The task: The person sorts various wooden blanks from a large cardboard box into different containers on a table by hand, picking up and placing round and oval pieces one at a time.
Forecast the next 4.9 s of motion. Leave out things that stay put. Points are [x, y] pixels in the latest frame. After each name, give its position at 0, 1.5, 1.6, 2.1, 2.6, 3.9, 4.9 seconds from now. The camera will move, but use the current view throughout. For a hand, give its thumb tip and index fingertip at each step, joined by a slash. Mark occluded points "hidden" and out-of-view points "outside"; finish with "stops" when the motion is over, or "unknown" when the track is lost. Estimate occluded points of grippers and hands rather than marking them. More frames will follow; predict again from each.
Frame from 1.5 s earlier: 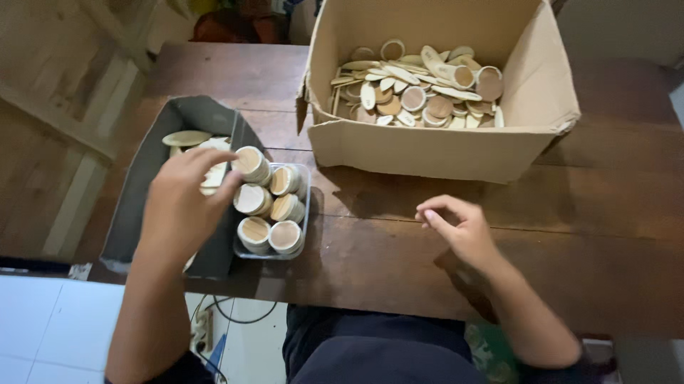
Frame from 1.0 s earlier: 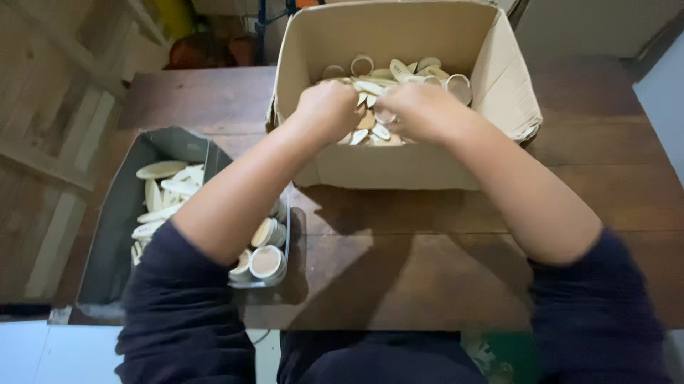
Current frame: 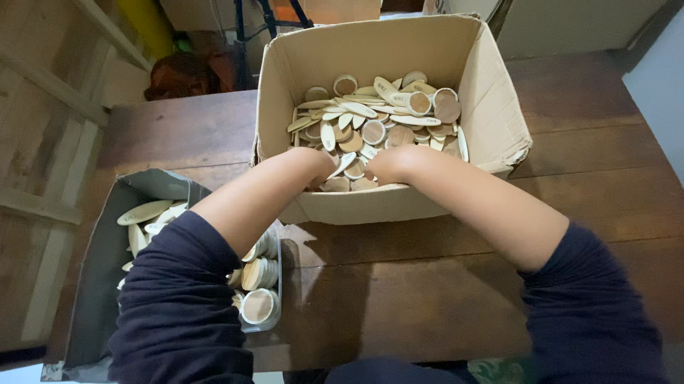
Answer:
round wooden disc with pale rim: hidden [385, 253] [383, 257] [377, 262] stops
left hand: [309, 187]/[318, 176] [373, 260]/[374, 237] [375, 269]/[377, 243] [362, 264]/[364, 244] [362, 262]/[364, 247] [380, 278]/[370, 245] [370, 272]/[368, 249]
right hand: [379, 173]/[382, 167] [397, 253]/[393, 243] [393, 260]/[391, 249] [394, 272]/[388, 244] [392, 268]/[390, 243] [377, 283]/[383, 242] [376, 282]/[383, 246]

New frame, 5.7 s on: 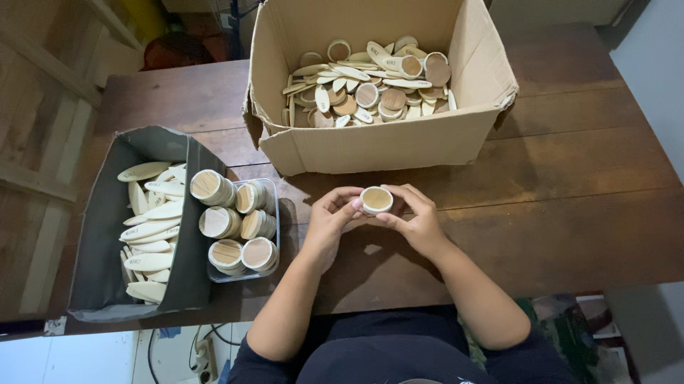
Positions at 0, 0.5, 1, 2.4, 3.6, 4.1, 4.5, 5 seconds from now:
round wooden disc with pale rim: [376, 199] [375, 200] [381, 203] [204, 221] hidden hidden hidden hidden
left hand: [361, 199]/[362, 187] [366, 200]/[366, 185] [374, 211]/[378, 203] [214, 230]/[211, 231] [335, 87]/[324, 84] [321, 122]/[321, 116] [327, 123]/[327, 118] [321, 135]/[326, 132]
right hand: [375, 215]/[380, 187] [373, 220]/[382, 182] [388, 200]/[394, 205] [390, 198]/[383, 206] [356, 84]/[357, 82] [373, 139]/[377, 138] stops

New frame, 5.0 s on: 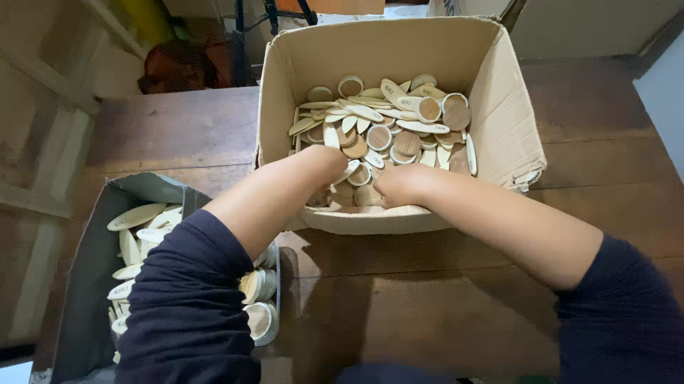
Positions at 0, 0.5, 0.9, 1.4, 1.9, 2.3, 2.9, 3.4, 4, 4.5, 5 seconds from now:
round wooden disc with pale rim: hidden [351, 173] [380, 133] [396, 243] [378, 291] [382, 291] [379, 283] [381, 282] [383, 286] stops
left hand: [327, 179]/[332, 175] [350, 161]/[352, 160] [376, 123]/[374, 120] [386, 221]/[389, 216] [369, 278]/[373, 272] [372, 290]/[374, 274] [365, 287]/[363, 269] [372, 292]/[366, 270] [389, 309]/[378, 266] [385, 308]/[362, 260] [384, 307]/[365, 264]
right hand: [383, 203]/[389, 197] [377, 184]/[386, 176] [390, 133]/[387, 131] [403, 232]/[394, 223] [387, 283]/[381, 276] [394, 283]/[384, 279] [397, 287]/[384, 277] [397, 291]/[387, 282] [383, 308]/[386, 260] [373, 313]/[378, 267] [375, 310]/[380, 272]

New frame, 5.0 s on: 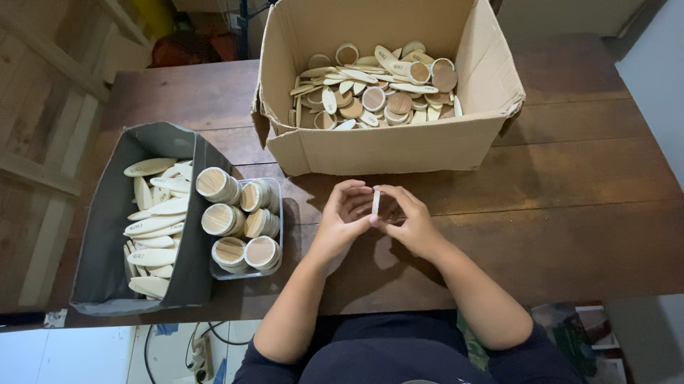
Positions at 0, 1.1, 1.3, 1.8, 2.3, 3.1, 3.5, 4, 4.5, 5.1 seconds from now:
round wooden disc with pale rim: [375, 204] [376, 197] [375, 195] [374, 200] [370, 199] [373, 202] [223, 170] [209, 173] stops
left hand: [378, 218]/[361, 183] [364, 200]/[363, 184] [364, 200]/[361, 182] [363, 198]/[361, 183] [358, 195]/[361, 186] [367, 207]/[363, 195] [229, 181]/[227, 180] [206, 187]/[209, 182] [199, 202]/[205, 187] [307, 117]/[305, 118]
right hand: [371, 224]/[375, 188] [377, 213]/[383, 183] [379, 211]/[381, 178] [388, 201]/[386, 185] [381, 212]/[382, 205] [398, 204]/[388, 207] [394, 204]/[387, 210] [395, 206]/[385, 210] [390, 205]/[383, 210] [408, 158]/[398, 163]

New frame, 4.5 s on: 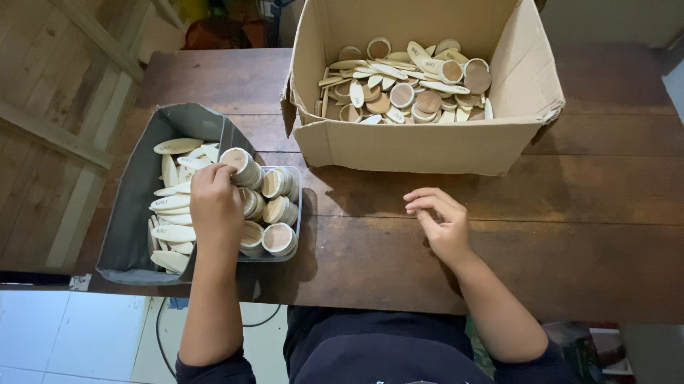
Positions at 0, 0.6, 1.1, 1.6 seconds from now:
left hand: [225, 187]/[232, 172] [340, 111]/[339, 112] [387, 103]/[382, 102] [394, 137]/[387, 137]
right hand: [414, 207]/[407, 212] [438, 161]/[429, 166] [448, 96]/[447, 93] [441, 123]/[446, 98]

